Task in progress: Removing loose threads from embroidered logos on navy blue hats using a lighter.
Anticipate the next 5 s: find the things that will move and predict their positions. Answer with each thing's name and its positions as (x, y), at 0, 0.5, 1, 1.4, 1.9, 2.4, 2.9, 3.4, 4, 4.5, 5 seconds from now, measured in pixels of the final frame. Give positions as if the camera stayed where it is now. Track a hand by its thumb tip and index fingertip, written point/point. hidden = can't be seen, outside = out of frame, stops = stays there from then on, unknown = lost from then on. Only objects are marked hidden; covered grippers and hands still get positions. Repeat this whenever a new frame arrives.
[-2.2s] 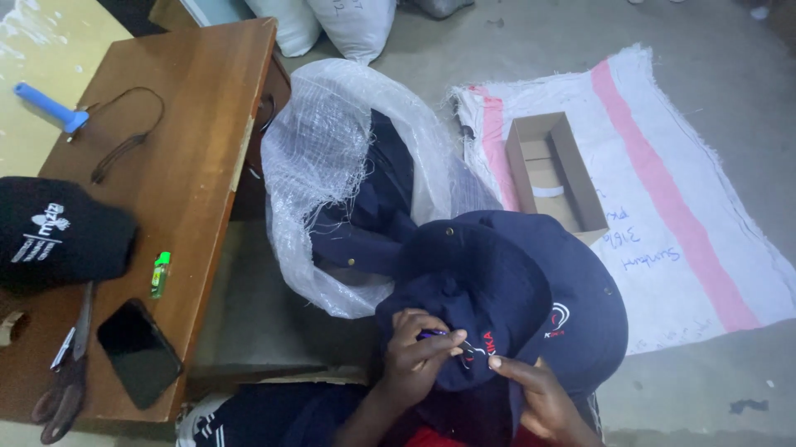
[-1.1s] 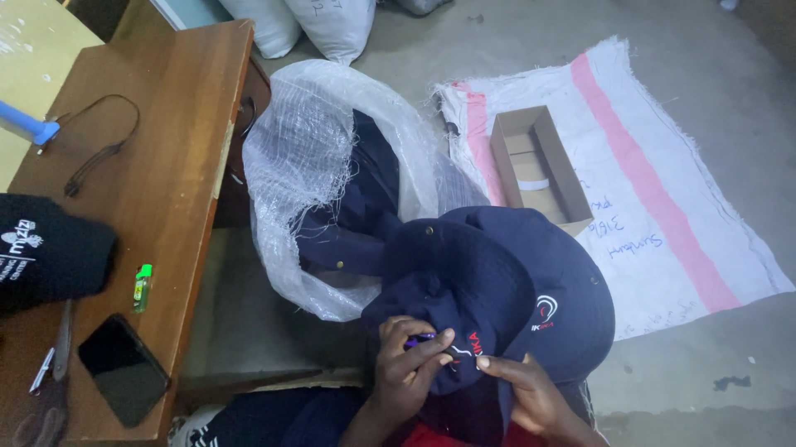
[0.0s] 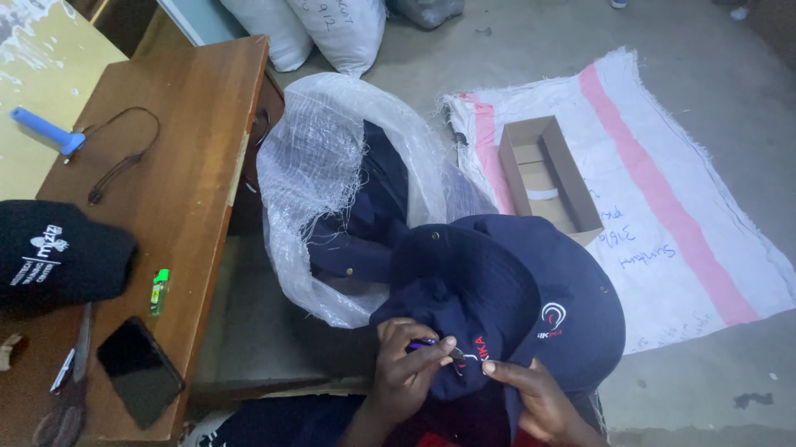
small purple thread snips: (427, 344) (423, 347) (429, 338) (427, 362) (427, 363) (428, 362) (428, 355) stops
left hand: (450, 350)/(453, 341) (452, 349)/(453, 343) (451, 343)/(454, 334) (456, 371)/(456, 348) (456, 369)/(455, 345) (456, 366)/(455, 343) (455, 365)/(457, 343) (456, 363)/(457, 341) (455, 362)/(457, 346) (459, 354)/(459, 343) (460, 350)/(460, 346)
right hand: (481, 369)/(465, 356) (485, 365)/(470, 328) (487, 379)/(477, 340) (483, 360)/(472, 343) (477, 349)/(474, 325) (473, 350)/(469, 330) (474, 349)/(472, 333) (475, 348)/(473, 324) (474, 353)/(473, 333) (477, 353)/(473, 330) (480, 352)/(481, 328)

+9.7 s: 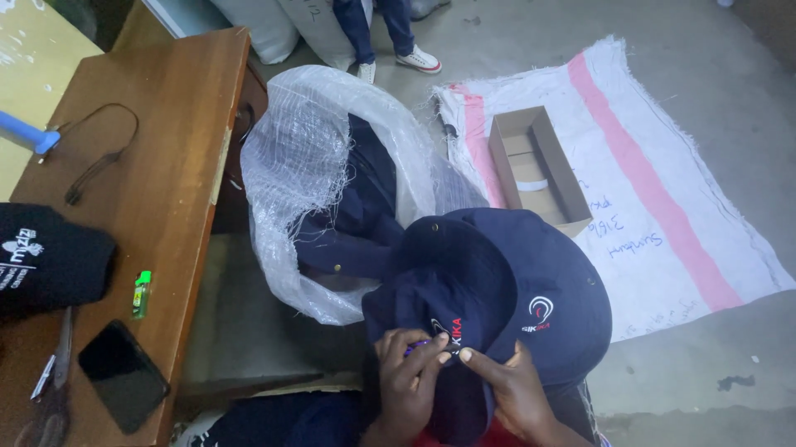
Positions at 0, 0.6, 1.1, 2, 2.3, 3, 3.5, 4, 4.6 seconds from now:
right hand: (459, 351)/(467, 334) (459, 355)/(462, 323) (462, 354)/(471, 325) (465, 355)/(469, 321) (467, 356)/(472, 322) (466, 354)/(467, 325) (470, 355)/(464, 323) (470, 357)/(471, 323) (469, 365)/(471, 326)

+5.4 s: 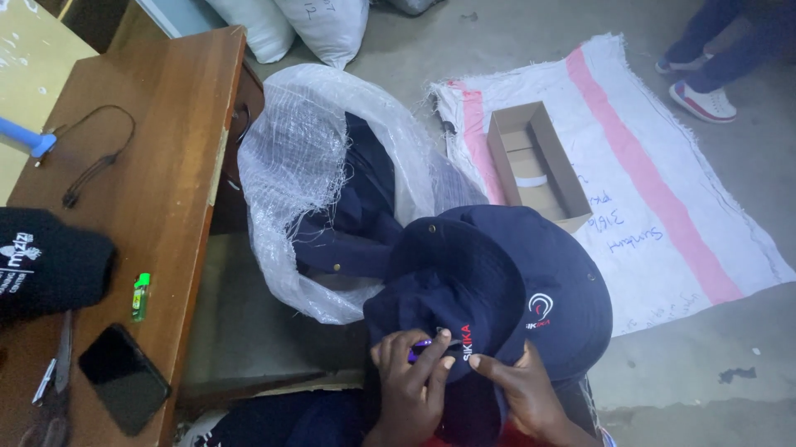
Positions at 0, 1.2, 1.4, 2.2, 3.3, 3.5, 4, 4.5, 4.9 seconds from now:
navy hat with embroidered logo: (445, 310) (445, 313) (446, 313) (446, 311) (442, 312) (452, 309) (522, 275) (528, 281) (504, 280)
left hand: (447, 359)/(450, 336) (450, 352)/(450, 337) (448, 345)/(452, 338) (447, 356)/(453, 335) (452, 380)/(474, 369) (383, 317)/(368, 282) (458, 315)/(467, 293) (457, 353)/(474, 329) (418, 310)/(431, 309)
right hand: (469, 360)/(480, 322) (464, 360)/(468, 328) (465, 359)/(472, 321) (467, 357)/(474, 322) (464, 357)/(469, 317) (487, 353)/(484, 312) (525, 352)/(503, 362) (483, 380)/(478, 319) (476, 369)/(469, 358)

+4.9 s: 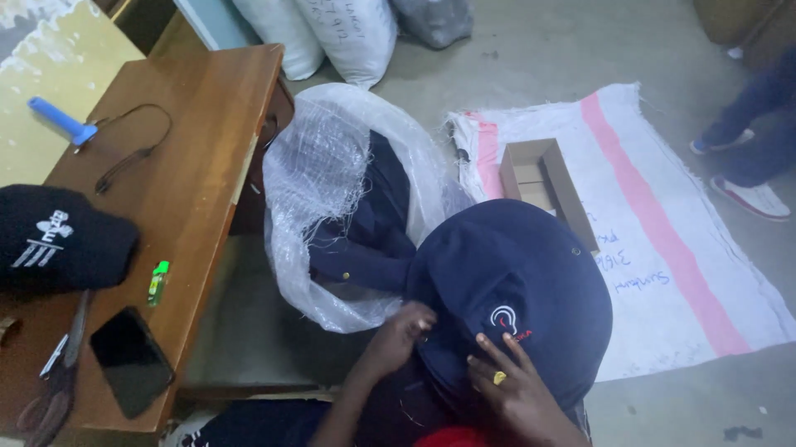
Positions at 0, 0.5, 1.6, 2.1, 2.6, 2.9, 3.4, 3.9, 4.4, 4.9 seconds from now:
navy hat with embroidered logo: (358, 261) (352, 238) (443, 355) (441, 359) (440, 361) (442, 354) (430, 362) (434, 336) (435, 343) (436, 345)
small purple thread snips: hidden hidden hidden hidden hidden (387, 387) (400, 385) (412, 384) (398, 392) (415, 386)
left hand: (422, 322)/(434, 323) (362, 260)/(348, 258) (407, 385)/(449, 360) (337, 242)/(333, 220) (340, 234)/(346, 226) (413, 386)/(433, 345) (452, 304)/(477, 275) (433, 373)/(421, 320) (427, 390)/(419, 344) (430, 384)/(423, 364)
right hand: (475, 385)/(470, 373) (483, 357)/(478, 343) (480, 367)/(479, 345) unknown

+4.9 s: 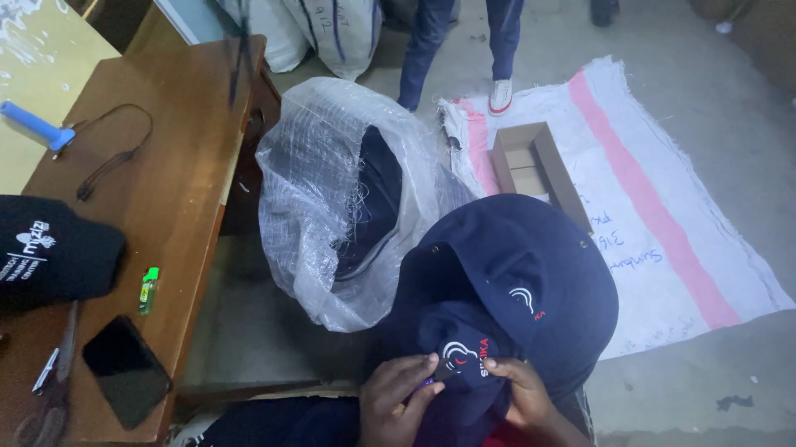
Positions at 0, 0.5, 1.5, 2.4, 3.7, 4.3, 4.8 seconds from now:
small purple thread snips: (427, 382) (428, 383) (435, 362) (437, 361) (416, 367) (429, 369) (418, 361)
left hand: (441, 380)/(435, 360) (439, 385)/(440, 365) (436, 370)/(436, 358) (435, 369)/(435, 359) (431, 380)/(442, 359) (442, 386)/(452, 364) (445, 369)/(443, 357)
right hand: (485, 364)/(464, 355) (496, 356)/(471, 353) (495, 361)/(465, 350) (493, 356)/(461, 354) (483, 361)/(474, 342) (484, 371)/(478, 359) (484, 361)/(471, 353)

